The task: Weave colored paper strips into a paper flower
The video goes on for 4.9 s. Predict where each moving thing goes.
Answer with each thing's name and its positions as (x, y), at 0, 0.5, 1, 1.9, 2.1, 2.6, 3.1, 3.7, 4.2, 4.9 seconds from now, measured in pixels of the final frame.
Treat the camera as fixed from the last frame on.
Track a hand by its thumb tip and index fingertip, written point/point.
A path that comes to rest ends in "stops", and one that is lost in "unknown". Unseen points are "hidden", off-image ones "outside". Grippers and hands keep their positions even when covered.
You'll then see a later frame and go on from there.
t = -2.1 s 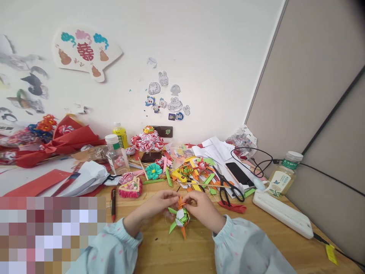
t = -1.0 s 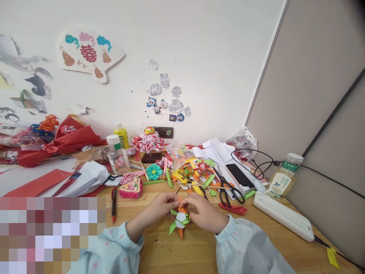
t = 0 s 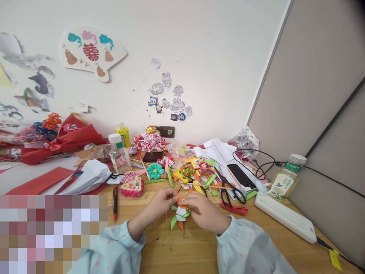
woven paper flower: (181, 213) (183, 195) (188, 201) (185, 210) (186, 215) (185, 215) (185, 216) (184, 217) (184, 214) (183, 218)
left hand: (182, 197)/(178, 202) (179, 187)/(179, 190) (185, 202)/(184, 197) (186, 199)/(183, 199) (189, 204)/(183, 205) (187, 203)/(180, 205) (184, 205)/(181, 208) (185, 208)/(182, 209) (184, 196)/(184, 201) (186, 203)/(179, 203)
right hand: (194, 211)/(176, 207) (198, 189)/(192, 181) (191, 195)/(190, 191) (187, 201)/(190, 199) (186, 205)/(189, 202) (187, 205)/(189, 202) (186, 207)/(186, 206) (185, 207)/(184, 207) (186, 205)/(180, 203) (189, 209)/(182, 213)

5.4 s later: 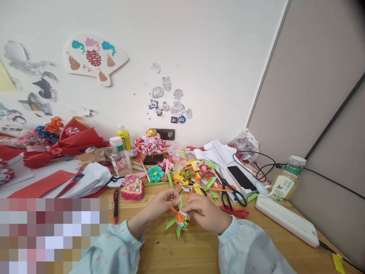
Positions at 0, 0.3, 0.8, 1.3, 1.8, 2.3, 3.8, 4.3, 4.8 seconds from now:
woven paper flower: (182, 218) (183, 215) (187, 205) (186, 213) (189, 217) (189, 212) (187, 201) (187, 207) (186, 211)
left hand: (185, 201)/(179, 203) (181, 200)/(177, 198) (179, 189)/(183, 193) (190, 202)/(188, 199) (190, 201)/(189, 204) (190, 199)/(188, 201) (184, 202)/(187, 203) (186, 201)/(185, 205) (188, 203)/(183, 206)
right hand: (195, 212)/(179, 217) (193, 197)/(186, 192) (190, 192)/(189, 197) (185, 201)/(187, 199) (187, 199)/(188, 202) (192, 189)/(189, 195) (190, 199)/(186, 198) (188, 200)/(188, 198) (186, 203)/(189, 201)

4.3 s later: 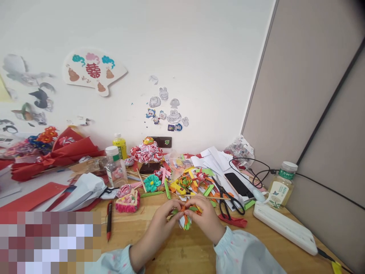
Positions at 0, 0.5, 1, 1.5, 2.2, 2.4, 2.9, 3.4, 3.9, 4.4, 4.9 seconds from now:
woven paper flower: (185, 218) (184, 222) (183, 227) (182, 235) (182, 238) (181, 239) (182, 239) (182, 235) (181, 232) stops
left hand: (184, 212)/(182, 216) (186, 214)/(181, 217) (184, 215)/(180, 216) (184, 222)/(182, 220) (183, 228)/(181, 229) (180, 229)/(180, 230) (181, 228)/(181, 226) (185, 219)/(181, 219) (185, 214)/(179, 216) (184, 215)/(179, 217) (183, 212)/(177, 215)
right hand: (185, 210)/(185, 209) (183, 214)/(187, 211) (183, 216)/(188, 215) (182, 223)/(186, 218) (182, 228)/(183, 223) (183, 229)/(184, 224) (183, 228)/(182, 226) (180, 222)/(180, 222) (181, 219)/(179, 222) (182, 221)/(178, 220) (182, 221)/(176, 220)

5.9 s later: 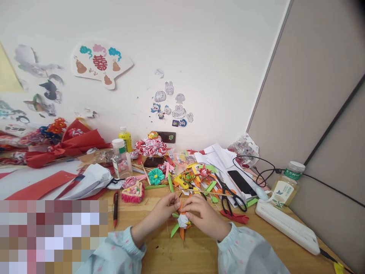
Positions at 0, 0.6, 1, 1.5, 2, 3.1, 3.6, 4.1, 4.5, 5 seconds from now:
woven paper flower: (183, 221) (183, 220) (183, 216) (187, 213) (187, 209) (187, 214) (189, 208) (188, 206) (187, 203) (186, 203)
left hand: (185, 202)/(179, 206) (184, 201)/(178, 206) (184, 199)/(178, 202) (183, 197)/(184, 201) (187, 206)/(187, 203) (185, 203)/(184, 208) (186, 200)/(182, 203) (185, 197)/(179, 201) (184, 196)/(179, 200) (181, 193)/(177, 200)
right hand: (185, 213)/(178, 213) (186, 213)/(179, 213) (188, 205)/(183, 205) (191, 198)/(191, 196) (187, 204)/(188, 203) (187, 204)/(189, 205) (193, 198)/(191, 192) (195, 195)/(191, 190) (193, 197)/(191, 192) (196, 192)/(192, 191)

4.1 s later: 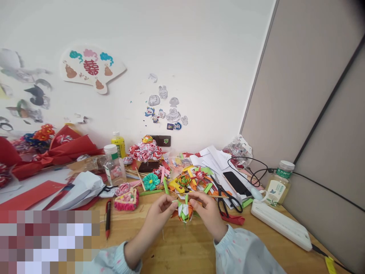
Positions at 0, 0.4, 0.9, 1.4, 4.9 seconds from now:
left hand: (180, 202)/(175, 207) (180, 201)/(175, 205) (177, 198)/(173, 206) (182, 203)/(175, 211) (181, 202)/(176, 214)

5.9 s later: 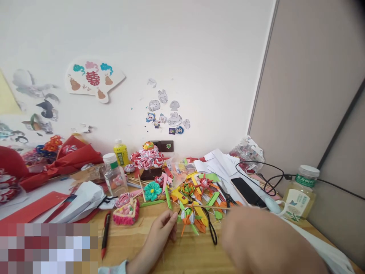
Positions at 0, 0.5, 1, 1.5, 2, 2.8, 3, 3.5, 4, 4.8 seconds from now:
woven paper flower: (189, 216) (183, 207) (183, 224) (188, 236) (186, 234) (185, 233) (185, 234) (185, 235) (185, 236) (186, 249)
left hand: (180, 212)/(175, 227) (178, 210)/(174, 224) (173, 208)/(174, 211) (188, 225)/(189, 225) (184, 226)/(185, 225) (184, 228)/(187, 225) (183, 227)/(185, 224) (183, 228)/(185, 222) (184, 228)/(183, 226) (188, 236)/(182, 234)
right hand: (207, 225)/(220, 233) (194, 213)/(195, 221) (194, 210)/(192, 213) (189, 219)/(186, 216) (188, 225)/(186, 224) (188, 224)/(186, 226) (188, 224)/(186, 225) (189, 225)/(187, 225) (189, 225)/(187, 225) (186, 233)/(187, 228)

